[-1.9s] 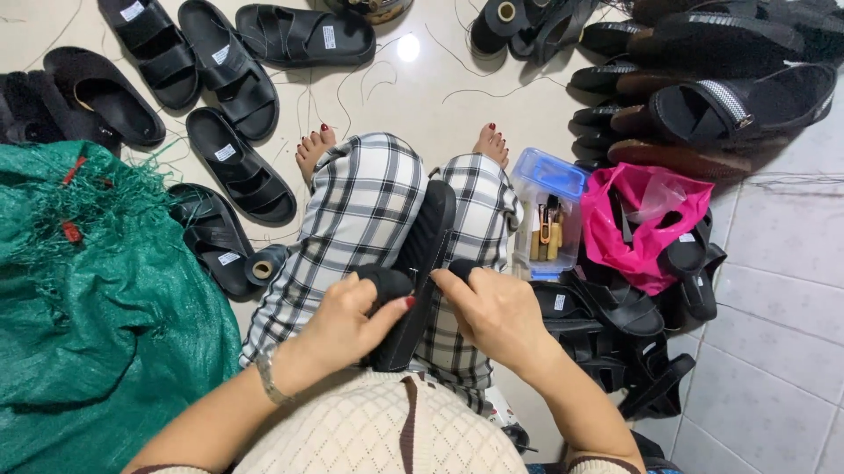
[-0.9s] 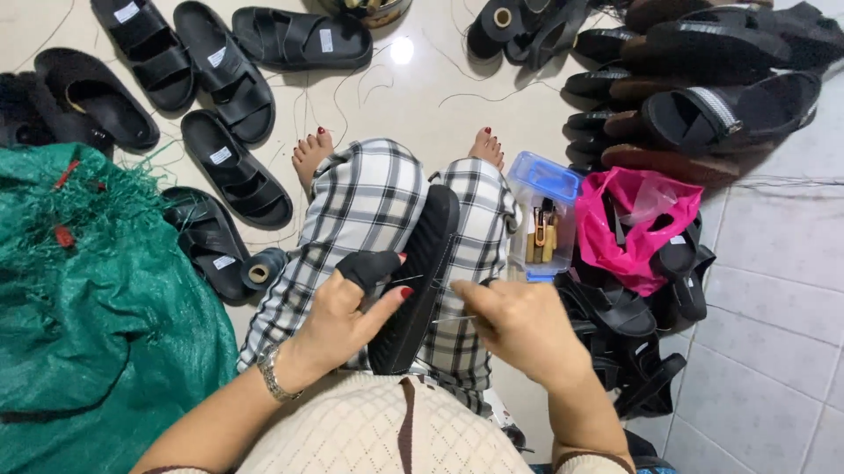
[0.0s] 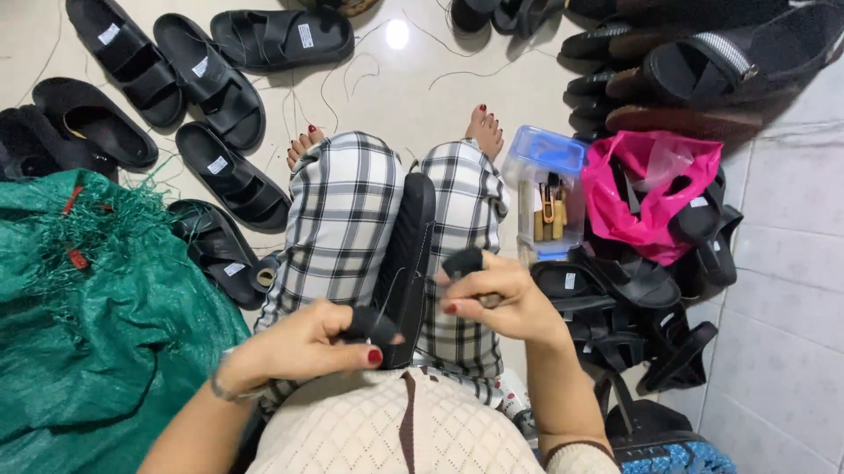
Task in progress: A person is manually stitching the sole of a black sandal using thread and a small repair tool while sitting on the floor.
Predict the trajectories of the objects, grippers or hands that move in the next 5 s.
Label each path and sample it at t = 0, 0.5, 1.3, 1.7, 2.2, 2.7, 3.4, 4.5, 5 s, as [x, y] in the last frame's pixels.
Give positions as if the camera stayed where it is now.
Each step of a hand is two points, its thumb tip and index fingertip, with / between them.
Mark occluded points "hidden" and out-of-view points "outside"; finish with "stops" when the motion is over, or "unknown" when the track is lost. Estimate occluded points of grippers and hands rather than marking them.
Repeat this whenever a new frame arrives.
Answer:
wooden-handled stitching awl: [489, 299] [464, 253] [468, 278] [470, 287] [446, 273] [451, 265] [446, 263] [479, 284] [459, 298]
thin dark stitching thread: [411, 274] [422, 271] [408, 276] [408, 276] hidden hidden [391, 267] [421, 267] [405, 265]
left hand: [379, 345]/[371, 355] [387, 316]/[352, 341] [395, 309]/[403, 214] [407, 307]/[408, 228] [401, 302]/[396, 232] [392, 300]/[397, 293] [378, 281]/[388, 269] [410, 291]/[389, 234] [397, 282]/[391, 257]
right hand: [453, 297]/[449, 299] [430, 236]/[433, 247] [465, 294]/[431, 265] [472, 306]/[434, 264] [445, 283]/[426, 261] [453, 277]/[426, 253] [443, 272]/[432, 257] [440, 286]/[455, 259] [463, 284]/[449, 275]

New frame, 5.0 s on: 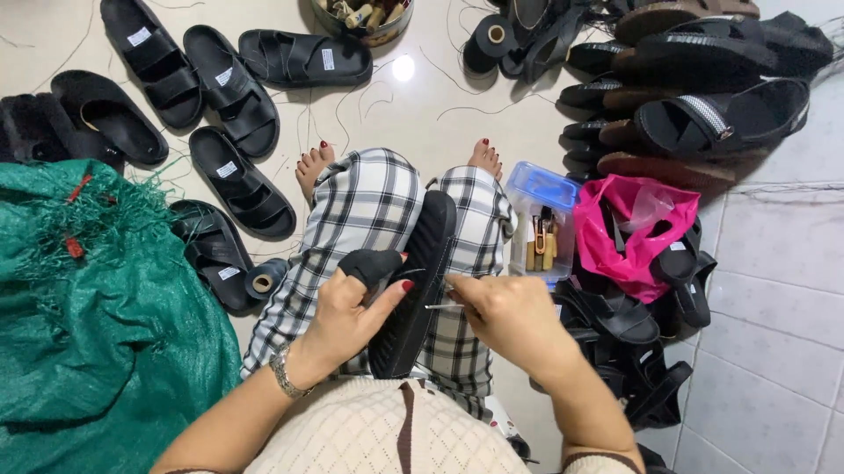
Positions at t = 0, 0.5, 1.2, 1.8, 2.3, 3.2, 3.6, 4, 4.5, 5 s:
wooden-handled stitching awl: [464, 307] [595, 295] [525, 277] [540, 237] [477, 277] [480, 281] [469, 273] [463, 263] [465, 282] [497, 291]
thin dark stitching thread: [415, 271] [404, 256] [446, 266] [427, 265] [422, 268] [411, 274] [410, 273] [409, 271] [427, 272] [444, 272]
left hand: [405, 288]/[401, 262] [296, 242]/[286, 216] [417, 293]/[369, 294] [319, 305]/[333, 305] [404, 302]/[412, 209] [416, 305]/[429, 219] [413, 299]/[417, 228] [392, 300]/[393, 288] [429, 299]/[386, 297] [421, 306]/[414, 238]
right hand: [468, 294]/[456, 284] [567, 270]/[584, 243] [506, 275]/[499, 283] [512, 239]/[516, 219] [478, 294]/[450, 260] [481, 300]/[446, 260] [464, 287]/[442, 259] [455, 271]/[455, 258] [470, 289]/[442, 271] [461, 290]/[460, 288]

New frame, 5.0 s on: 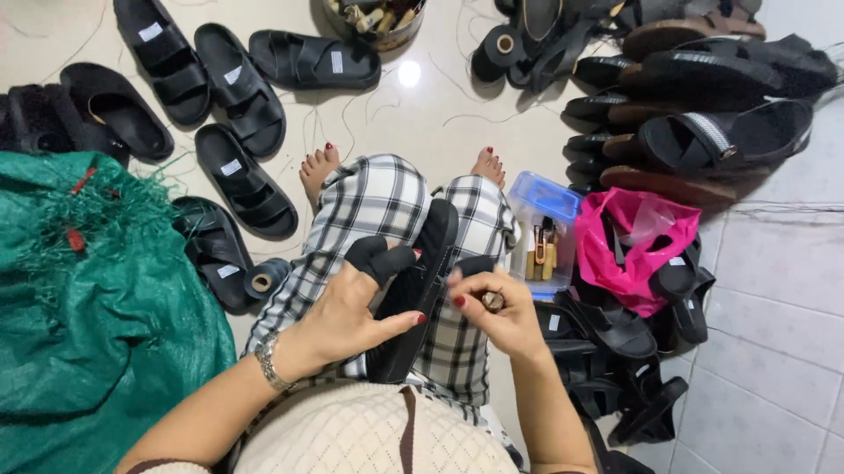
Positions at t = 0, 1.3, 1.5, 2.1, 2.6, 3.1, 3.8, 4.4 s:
black sandal with ridged sole: [415, 290] [415, 284] [415, 284] [415, 284] [423, 254] [414, 277] [409, 296] [405, 300]
wooden-handled stitching awl: [492, 300] [488, 285] [498, 291] [510, 264] [452, 228] [557, 251] [476, 302] [466, 312]
thin dark stitching thread: [440, 280] [436, 267] [435, 265] [438, 272] [423, 270] [409, 268] [450, 312] [450, 312]
left hand: [418, 314]/[413, 247] [396, 269]/[360, 284] [383, 325]/[355, 326] [396, 314]/[367, 334] [411, 327]/[390, 306] [313, 302]/[303, 299] [398, 321]/[423, 229] [408, 324]/[421, 245]
right hand: [457, 299]/[456, 297] [486, 290]/[484, 254] [468, 288]/[466, 285] [480, 250]/[486, 254] [436, 221]/[458, 172] [535, 261]/[543, 226] [466, 318]/[440, 289] [471, 335]/[439, 292]

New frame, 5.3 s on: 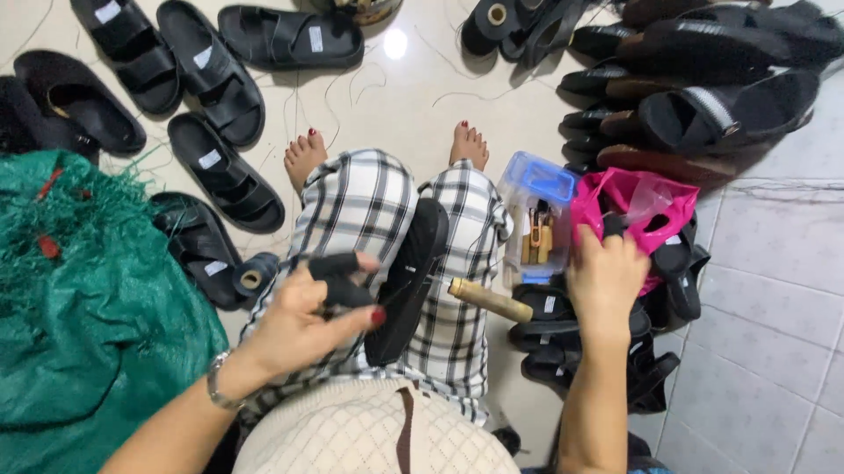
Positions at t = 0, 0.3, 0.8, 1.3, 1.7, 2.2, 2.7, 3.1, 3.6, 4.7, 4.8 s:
wooden-handled stitching awl: [485, 299] [454, 286] [528, 326] [493, 293] [483, 300] [454, 302] [480, 294] [492, 273] [472, 273] [473, 291] [471, 290]
thin dark stitching thread: [396, 287] [404, 277] [454, 294] [436, 275] [437, 277] [417, 269] [439, 273] [438, 279] hidden hidden hidden
left hand: [375, 310]/[378, 294] [390, 292]/[397, 276] [422, 298]/[405, 262] [426, 303]/[414, 247] [426, 299]/[417, 246] [390, 277]/[393, 261] [400, 296]/[374, 281] [417, 300]/[388, 303] [381, 318]/[353, 341] [412, 304]/[425, 224] [414, 304]/[427, 225]
right hand: [571, 257]/[581, 235] [450, 297]/[448, 270] [529, 349]/[489, 295] [458, 302]/[464, 304] [449, 306]/[453, 305] [461, 284]/[452, 272] [461, 290]/[458, 260] [467, 271]/[466, 277] [447, 264]/[451, 265] [482, 306]/[442, 267] [475, 307]/[441, 270]

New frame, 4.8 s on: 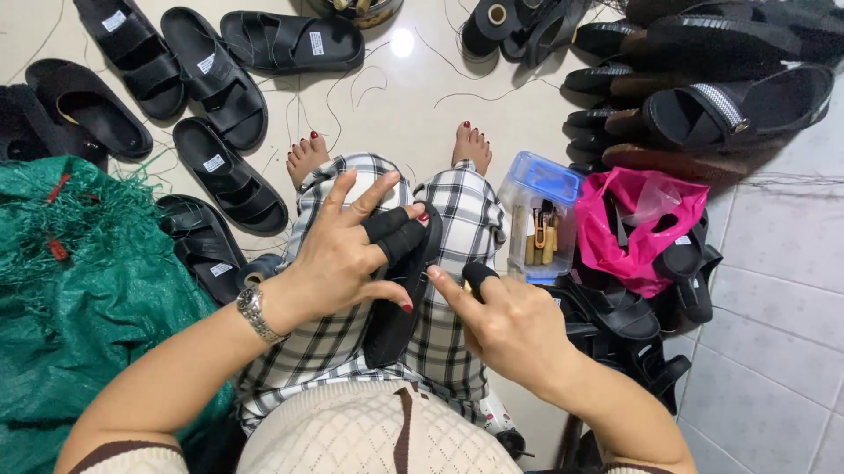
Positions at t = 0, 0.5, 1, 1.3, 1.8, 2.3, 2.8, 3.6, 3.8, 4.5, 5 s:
wooden-handled stitching awl: [468, 287] [460, 267] [455, 271] [529, 322] [516, 303] [593, 281] [505, 300] [557, 246] [477, 276] [477, 285] [463, 265]
thin dark stitching thread: hidden [403, 268] [431, 273] [449, 275] [420, 265] [408, 249] [431, 264] [402, 261] [402, 269] hidden hidden
left hand: [411, 302]/[422, 222] [386, 285]/[373, 280] [413, 289]/[396, 283] [419, 288]/[402, 239] [414, 294]/[406, 241] [298, 251]/[293, 240] [377, 330]/[387, 325] [265, 275]/[248, 285] [337, 260]/[323, 181] [410, 297]/[420, 227] [415, 288]/[413, 219]
right hand: [473, 304]/[436, 267] [455, 277]/[454, 262] [455, 275]/[443, 264] [515, 320]/[474, 286] [475, 319]/[471, 318] [566, 249]/[563, 241] [468, 290]/[461, 296] [532, 255]/[537, 215] [468, 288]/[446, 258] [480, 300]/[444, 262] [463, 272]/[445, 245]

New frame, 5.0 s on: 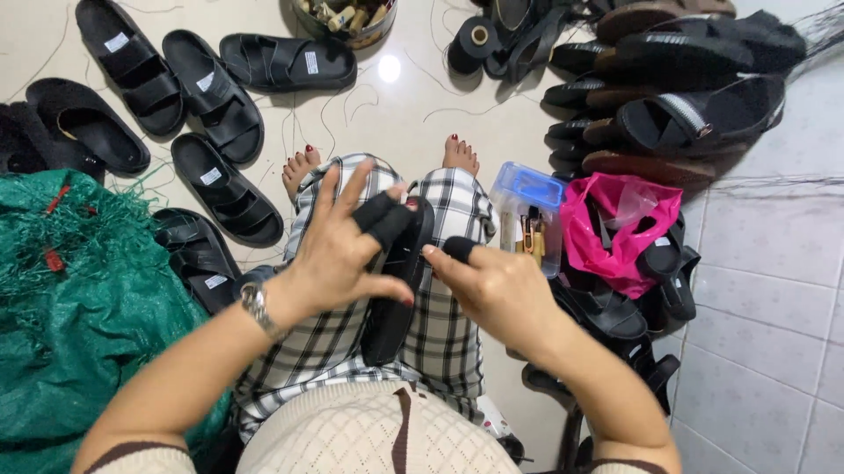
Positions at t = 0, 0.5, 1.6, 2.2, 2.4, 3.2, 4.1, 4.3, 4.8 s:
wooden-handled stitching awl: [455, 265] [449, 270] [507, 316] [545, 276] [475, 279] [535, 235] [482, 260] [473, 256] [456, 240]
thin dark stitching thread: hidden [410, 260] [412, 261] [408, 246] [430, 254] [409, 254] [399, 254] stops
left hand: [409, 289]/[405, 222] [397, 271]/[400, 257] [416, 286]/[404, 239] [316, 232]/[284, 248] [379, 295]/[335, 297] [288, 284]/[274, 300] [408, 291]/[403, 225] [412, 288]/[386, 239] [411, 277]/[410, 204]
right hand: [455, 272]/[437, 246] [453, 271]/[447, 262] [488, 315]/[478, 314] [530, 248]/[526, 221] [448, 273]/[444, 262] [504, 243]/[512, 205] [489, 281]/[447, 248] [480, 272]/[442, 245] [460, 248]/[435, 235]

